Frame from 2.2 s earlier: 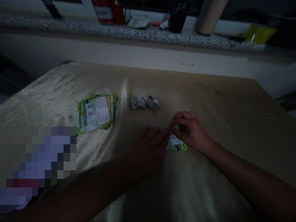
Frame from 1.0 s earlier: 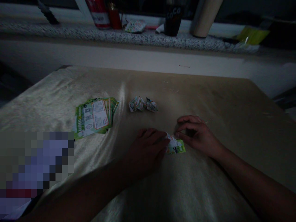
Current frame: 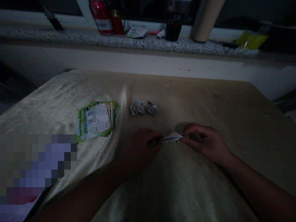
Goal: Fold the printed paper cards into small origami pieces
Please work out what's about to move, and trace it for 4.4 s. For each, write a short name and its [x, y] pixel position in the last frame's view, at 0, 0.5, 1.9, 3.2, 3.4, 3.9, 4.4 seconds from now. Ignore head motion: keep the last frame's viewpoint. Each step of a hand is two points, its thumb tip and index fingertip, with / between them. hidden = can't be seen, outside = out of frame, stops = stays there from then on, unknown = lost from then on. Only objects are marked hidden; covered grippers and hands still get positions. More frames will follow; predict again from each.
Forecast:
partly folded printed paper card: [172, 138] [175, 145] [168, 146] [171, 149] [170, 152] [168, 154] [168, 155]
left hand: [160, 145]/[162, 140] [163, 152]/[165, 153] [157, 149]/[159, 147] [175, 151]/[170, 156] [174, 153]/[174, 155] [174, 155]/[171, 159] [175, 154]/[169, 162]
right hand: [181, 140]/[184, 139] [182, 142]/[181, 145] [172, 153]/[171, 153] [180, 139]/[178, 139] [179, 147]/[175, 147] [177, 154]/[176, 159] [175, 151]/[177, 157]

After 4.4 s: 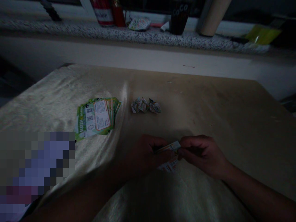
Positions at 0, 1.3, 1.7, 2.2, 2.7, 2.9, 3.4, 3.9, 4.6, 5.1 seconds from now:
partly folded printed paper card: [170, 155] [171, 163] [171, 164] [171, 169] [171, 161] [172, 170] [173, 174] [171, 158] [172, 150] [172, 149]
left hand: [177, 155]/[171, 163] [181, 158]/[175, 165] [180, 160]/[172, 166] [179, 159]/[168, 167] [177, 151]/[172, 161] [180, 158]/[170, 165] [180, 163]/[171, 169] [175, 145]/[170, 153] [159, 146]/[157, 144] [123, 147]/[108, 143]
right hand: [178, 152]/[179, 158] [177, 153]/[190, 165] [178, 157]/[188, 165] [176, 165]/[190, 169] [180, 156]/[185, 162] [183, 164]/[190, 168] [183, 162]/[194, 174] [179, 149]/[180, 157] [175, 140]/[174, 138] [174, 140]/[172, 137]

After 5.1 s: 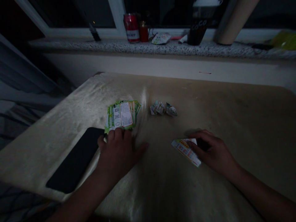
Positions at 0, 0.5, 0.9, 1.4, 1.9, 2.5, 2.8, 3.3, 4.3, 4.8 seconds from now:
partly folded printed paper card: [187, 150] [187, 150] [190, 151] [184, 148] [183, 147] [183, 145] stops
left hand: [142, 144]/[129, 138] [158, 145]/[149, 139] [178, 161]/[185, 145] [174, 156]/[178, 146] [176, 154]/[176, 152] [173, 151]/[174, 151] [174, 148]/[173, 151] [175, 147]/[172, 150] [178, 144]/[177, 138] [177, 144]/[176, 141]
right hand: [190, 142]/[187, 139] [190, 142]/[187, 139] [189, 142]/[185, 139] [194, 157]/[194, 145] [193, 157]/[190, 153] [193, 154]/[193, 155] [192, 150]/[194, 152] [191, 148]/[196, 152] [190, 146]/[192, 145] [190, 146]/[192, 142]

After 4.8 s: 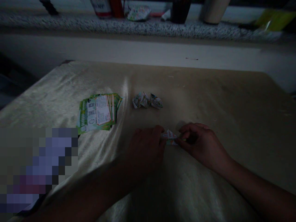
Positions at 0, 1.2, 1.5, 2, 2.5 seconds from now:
right hand: [177, 139]/[179, 134] [172, 141]/[177, 137] [172, 142]/[177, 136] [177, 141]/[178, 136] [187, 140]/[186, 137]

